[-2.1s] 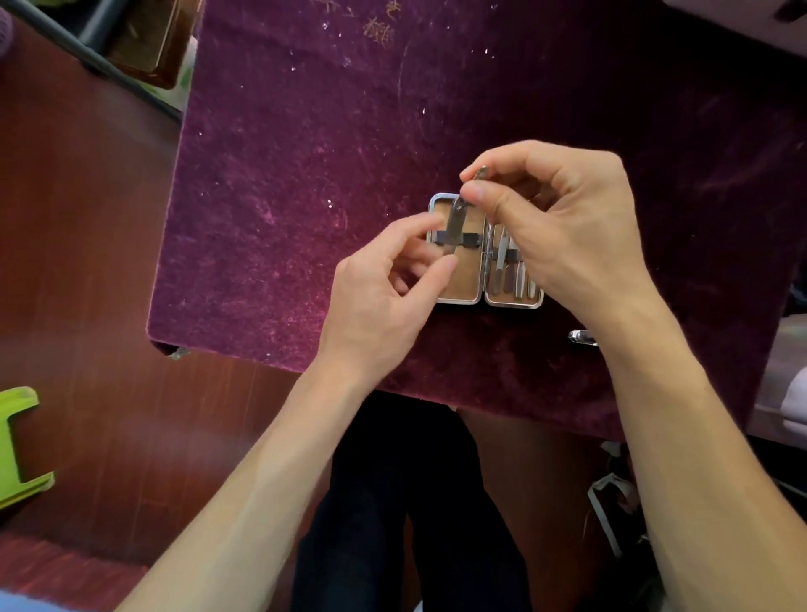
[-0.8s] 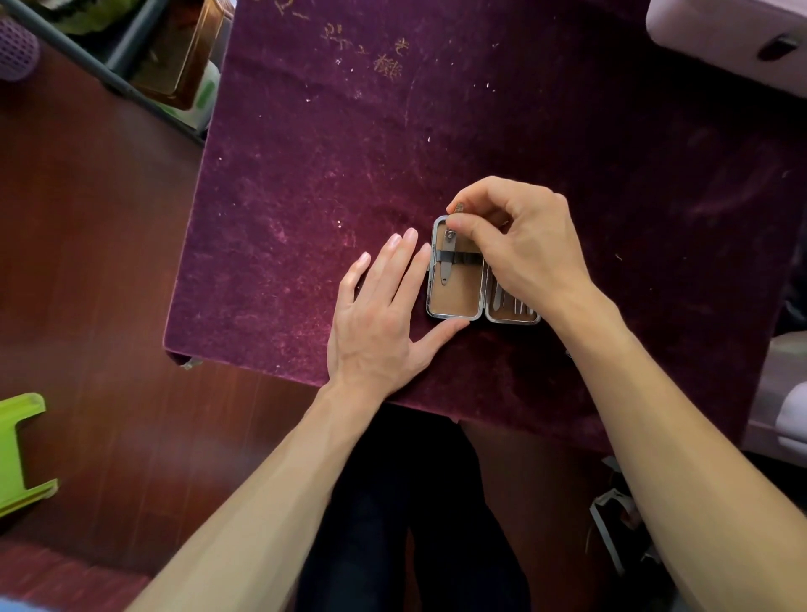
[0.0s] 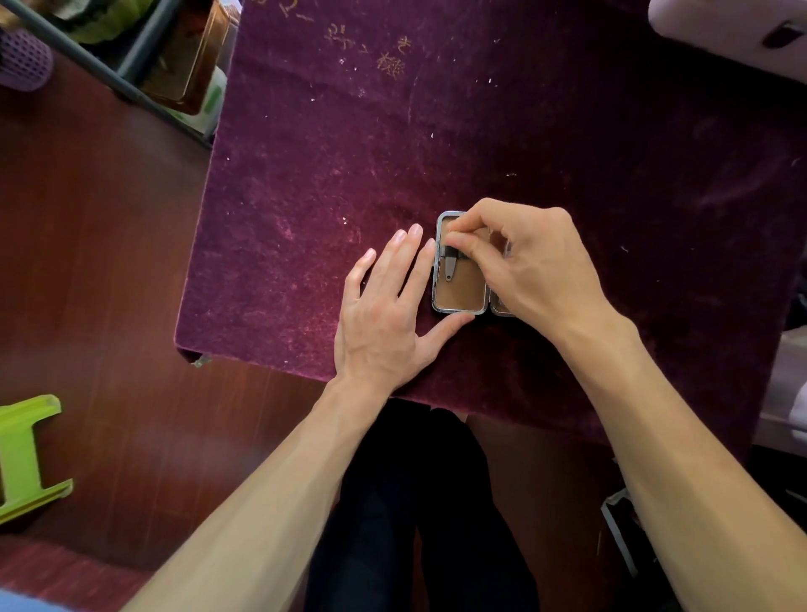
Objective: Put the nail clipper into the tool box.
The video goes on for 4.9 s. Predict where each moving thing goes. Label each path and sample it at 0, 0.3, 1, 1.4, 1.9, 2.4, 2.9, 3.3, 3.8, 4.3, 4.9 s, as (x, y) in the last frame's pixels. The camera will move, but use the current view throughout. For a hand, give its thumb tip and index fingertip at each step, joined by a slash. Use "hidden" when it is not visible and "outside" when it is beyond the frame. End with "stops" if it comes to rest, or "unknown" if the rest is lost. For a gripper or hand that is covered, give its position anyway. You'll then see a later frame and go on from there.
silver nail clipper: (591, 344) (591, 344) (591, 344) (591, 344) (601, 354) (610, 362) (582, 349) (547, 359) (506, 355) (504, 341) (478, 305)
left hand: (461, 304)/(417, 239) (462, 304)/(417, 239) (449, 302)/(418, 240) (450, 301)/(418, 240) (462, 304)/(416, 238) (492, 319)/(469, 259) (567, 335)/(581, 340) (519, 337)/(546, 340) (482, 335)/(500, 350) (490, 339)/(506, 351) (466, 309)/(484, 309)
right hand: (457, 233)/(456, 231) (458, 263)/(456, 256) (449, 264)/(454, 262) (451, 263)/(451, 255) (518, 290)/(519, 273) (585, 353)/(588, 341) (566, 357)/(574, 353) (536, 358)/(555, 342) (514, 348)/(524, 323) (528, 292)/(515, 281) (489, 259)/(485, 259)

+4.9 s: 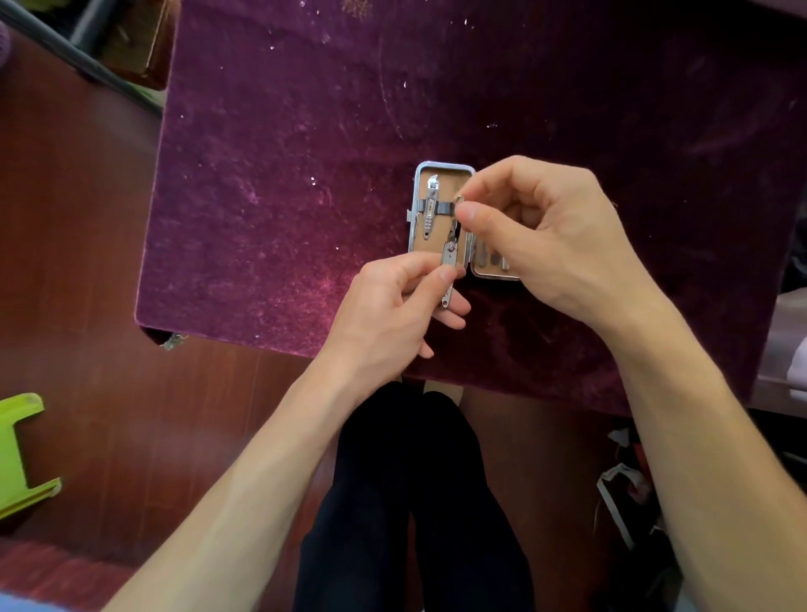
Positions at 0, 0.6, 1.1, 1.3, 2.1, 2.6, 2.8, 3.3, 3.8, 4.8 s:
silver nail clipper: (451, 250) (465, 172) (462, 161) (463, 172) (460, 205) stops
left hand: (445, 268)/(465, 267) (449, 212)/(432, 168) (465, 278)/(437, 200) (467, 270)/(441, 208) (463, 269)/(450, 208) (464, 268)/(452, 209) (463, 269)/(453, 211) (462, 267)/(439, 223) (445, 264)/(441, 227) (421, 217)/(418, 194)
right hand: (467, 209)/(463, 210) (482, 138)/(476, 116) (476, 122)/(466, 108) (473, 136)/(461, 126) (470, 167)/(455, 157) (471, 176)/(465, 170) (471, 210)/(468, 198) (469, 250)/(463, 232) (442, 263)/(443, 231) (470, 222)/(560, 172)

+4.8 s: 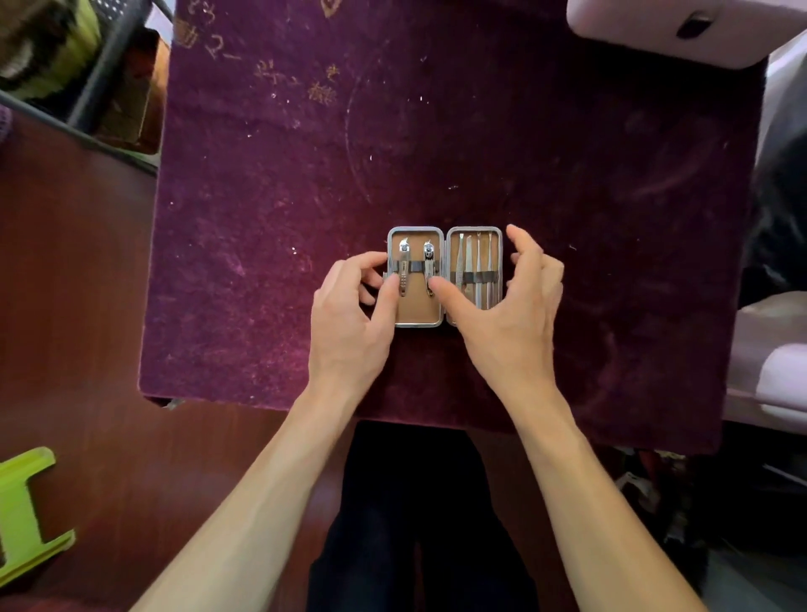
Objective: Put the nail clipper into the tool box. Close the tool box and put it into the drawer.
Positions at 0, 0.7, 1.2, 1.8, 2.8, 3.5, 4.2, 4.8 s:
brown manicure tool case: (444, 276) (448, 267) (446, 275) (450, 283) (500, 444) outside outside hidden
left hand: (393, 279)/(389, 258) (397, 276)/(392, 257) (392, 279)/(389, 261) (415, 284)/(410, 275) (451, 478)/(459, 400) outside outside outside
right hand: (437, 282)/(515, 228) (436, 280)/(509, 226) (487, 285)/(505, 257) (487, 291)/(498, 249) (562, 499)/(530, 429) outside outside unknown

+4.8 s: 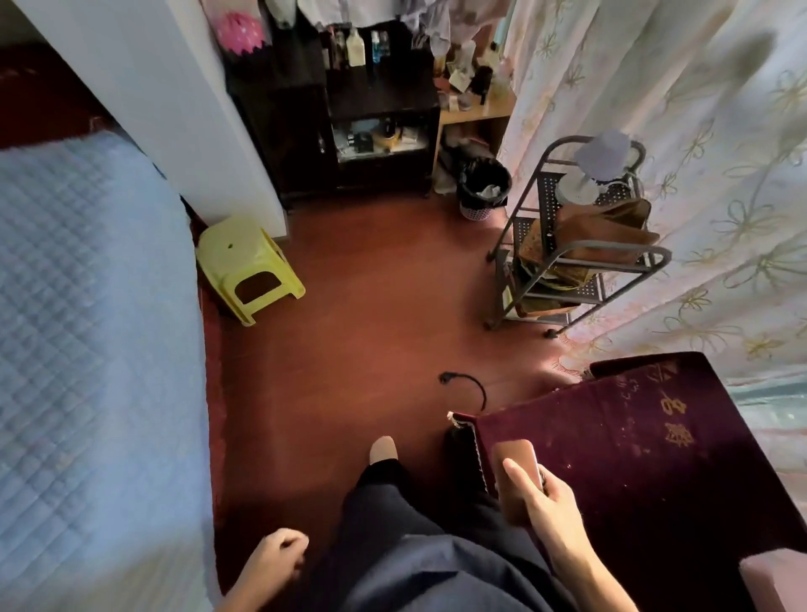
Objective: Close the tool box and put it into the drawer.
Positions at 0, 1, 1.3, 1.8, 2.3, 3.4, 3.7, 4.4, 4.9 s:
brown manicure tool case: (517, 480) (454, 221) (443, 170) (436, 105) (437, 54) (417, 115) (416, 157) (412, 181) (412, 180)
left hand: (301, 550)/(305, 557) (310, 340)/(310, 346) (306, 261)/(308, 269) (335, 121)/(339, 125) (322, 141)/(323, 151) (375, 150)/(379, 151) (386, 179)/(388, 179) (381, 182)/(383, 185) (370, 170)/(376, 183)
right hand: (506, 465)/(504, 480) (446, 201)/(444, 223) (436, 150)/(433, 171) (430, 86)/(427, 105) (432, 37)/(428, 51) (413, 102)/(409, 113) (414, 150)/(413, 156) (410, 172)/(409, 186) (411, 171)/(408, 183)

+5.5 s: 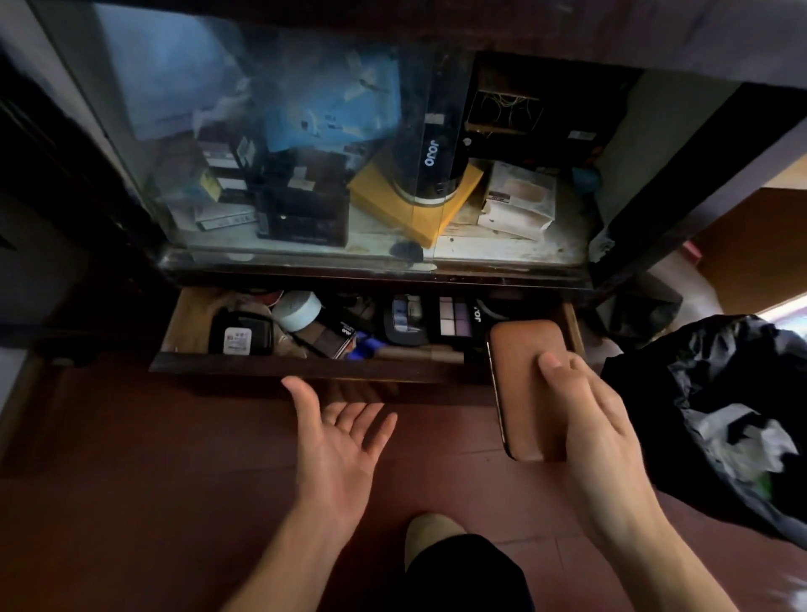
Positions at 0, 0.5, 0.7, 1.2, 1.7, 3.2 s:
brown manicure tool case: (531, 390) (458, 340) (410, 365) (400, 377) (405, 380) hidden
dark wooden drawer: (372, 372) (380, 413) (389, 419) (389, 419) (389, 419) (402, 315)
left hand: (286, 383)/(340, 396) (256, 425)/(346, 426) (248, 424)/(343, 428) (204, 423)/(287, 434) (207, 421)/(286, 429) (246, 291)/(299, 323)
right hand: (536, 365)/(530, 375) (456, 313)/(450, 328) (392, 341)/(396, 349) (387, 344)/(398, 340) (522, 459)/(538, 457) (486, 307)/(521, 329)

